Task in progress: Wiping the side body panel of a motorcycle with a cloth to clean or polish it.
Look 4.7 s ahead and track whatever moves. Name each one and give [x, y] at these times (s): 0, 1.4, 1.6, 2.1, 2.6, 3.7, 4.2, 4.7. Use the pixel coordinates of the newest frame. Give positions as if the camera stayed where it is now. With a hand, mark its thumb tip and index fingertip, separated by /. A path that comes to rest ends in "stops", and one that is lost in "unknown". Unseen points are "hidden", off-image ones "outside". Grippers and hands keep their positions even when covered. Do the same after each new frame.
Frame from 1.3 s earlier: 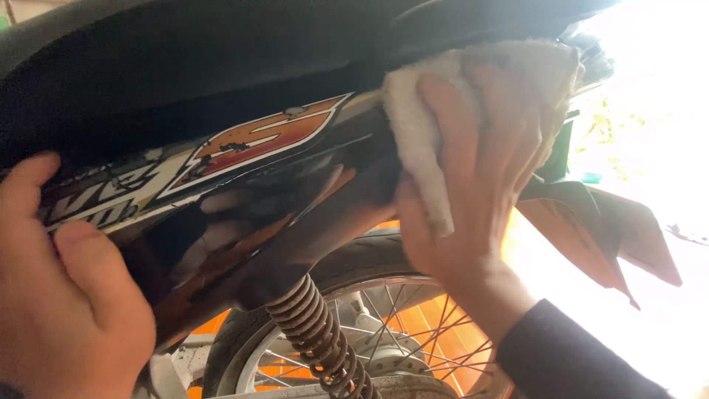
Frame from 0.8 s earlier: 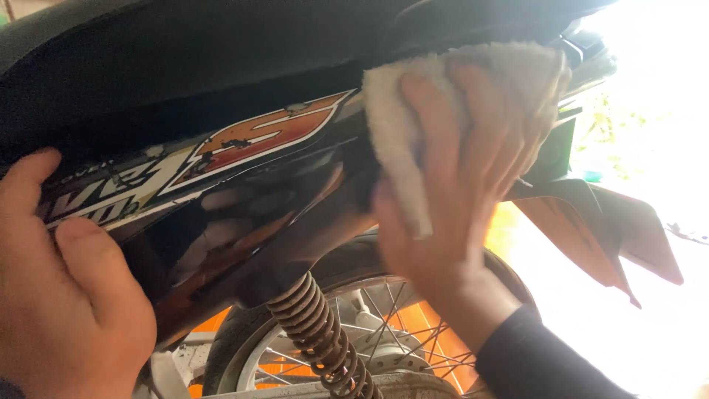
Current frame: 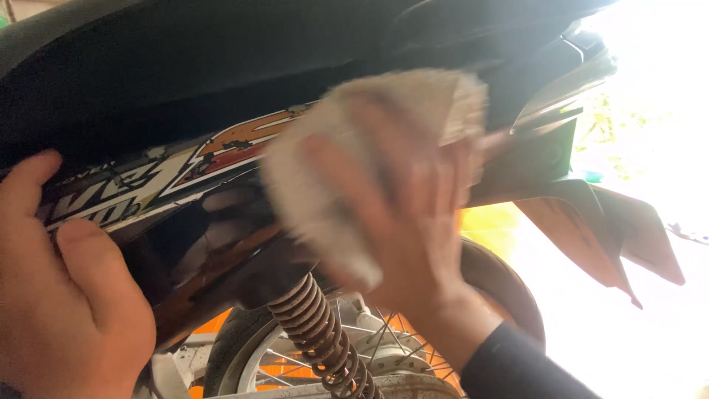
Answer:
off-white terry cloth: [373, 164] [443, 128] [342, 162] [344, 162] [432, 130] [360, 164] [390, 161] [381, 161]
right hand: [325, 197]/[335, 134] [372, 188]/[384, 104] [290, 240]/[284, 139] [300, 231]/[295, 147] [356, 195]/[382, 109] [316, 238]/[313, 142] [387, 195]/[380, 147] [339, 231]/[326, 166]

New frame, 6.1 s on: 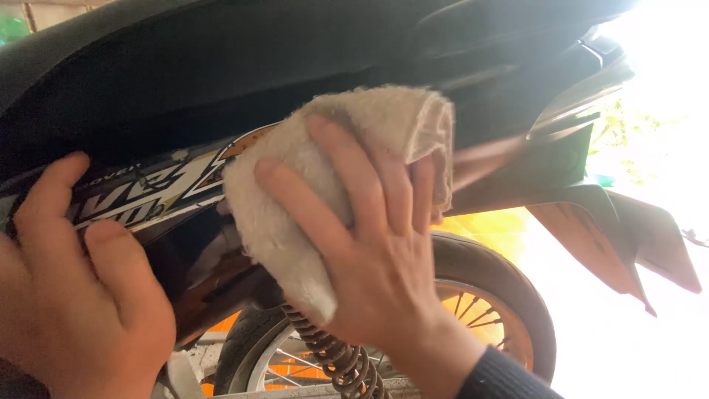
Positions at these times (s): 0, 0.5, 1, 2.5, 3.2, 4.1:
off-white terry cloth: [335, 186] [380, 177] [441, 159] [463, 139] [440, 142] [443, 138]
left hand: [100, 231]/[72, 158] [102, 225]/[74, 157] [116, 239]/[82, 161] [172, 247]/[152, 174] stops
right hand: [304, 242]/[299, 160] [351, 204]/[351, 149] [401, 220]/[377, 157] [388, 206]/[407, 115] [386, 193]/[390, 122] [367, 204]/[393, 125]

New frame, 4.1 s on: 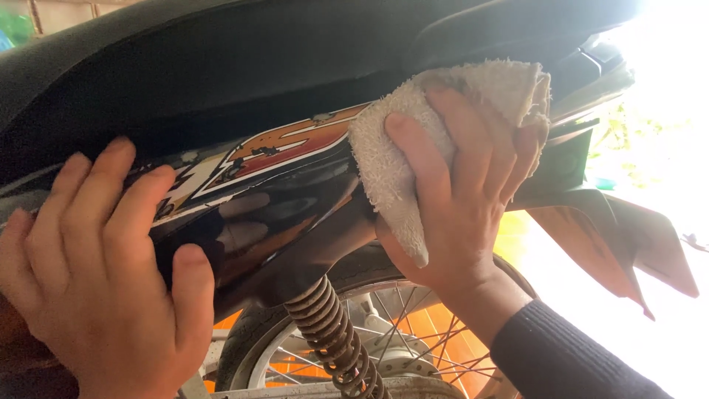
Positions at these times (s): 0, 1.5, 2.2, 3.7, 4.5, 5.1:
off-white terry cloth: [445, 140] [444, 142] [389, 175] [427, 152] [439, 157] [515, 128]
left hand: [184, 244]/[160, 173] [180, 247]/[155, 173] [178, 249]/[152, 180] [181, 244]/[155, 171] [172, 245]/[145, 169] [168, 245]/[140, 169]
right hand: [370, 203]/[396, 126] [362, 206]/[396, 131] [319, 243]/[325, 150] [348, 222]/[371, 135] [401, 217]/[388, 155] [449, 195]/[435, 125]

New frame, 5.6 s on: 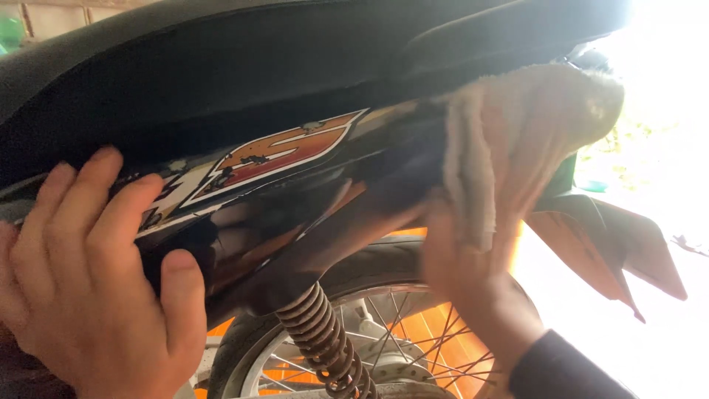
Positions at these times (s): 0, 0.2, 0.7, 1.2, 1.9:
off-white terry cloth: [523, 133] [338, 226] [330, 228] [428, 181] [394, 223]
left hand: [170, 249]/[140, 177] [167, 247]/[139, 179] [151, 250]/[121, 179] [169, 251]/[137, 177] [163, 249]/[135, 179]
right hand: [457, 179]/[472, 131] [301, 269]/[301, 200] [320, 272]/[313, 210] [411, 179]/[439, 189] [394, 254]/[421, 192]

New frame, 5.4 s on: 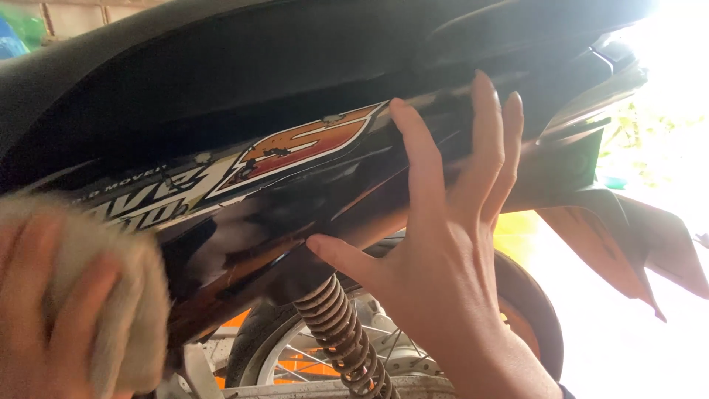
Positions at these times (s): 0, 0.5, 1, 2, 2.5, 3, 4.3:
off-white terry cloth: [80, 290] [74, 306] [67, 323] [95, 286] [82, 333] [95, 307] [102, 255]
right hand: [309, 243]/[387, 110] [301, 249]/[378, 109] [309, 267]/[383, 111] [318, 265]/[380, 116] stops

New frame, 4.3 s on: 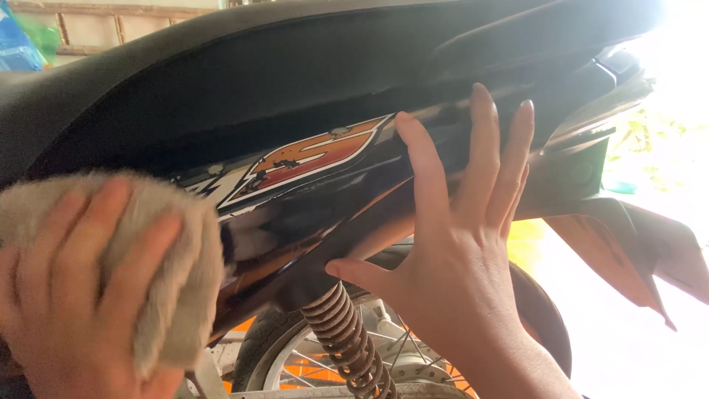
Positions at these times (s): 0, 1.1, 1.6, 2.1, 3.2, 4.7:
off-white terry cloth: [114, 264] [113, 320] [111, 313] [117, 308] [106, 284] [101, 308]
left hand: [196, 270]/[172, 229] [202, 289]/[177, 282] [188, 303]/[173, 279] [195, 278]/[173, 278] [185, 277]/[157, 264] [171, 312]/[144, 273]

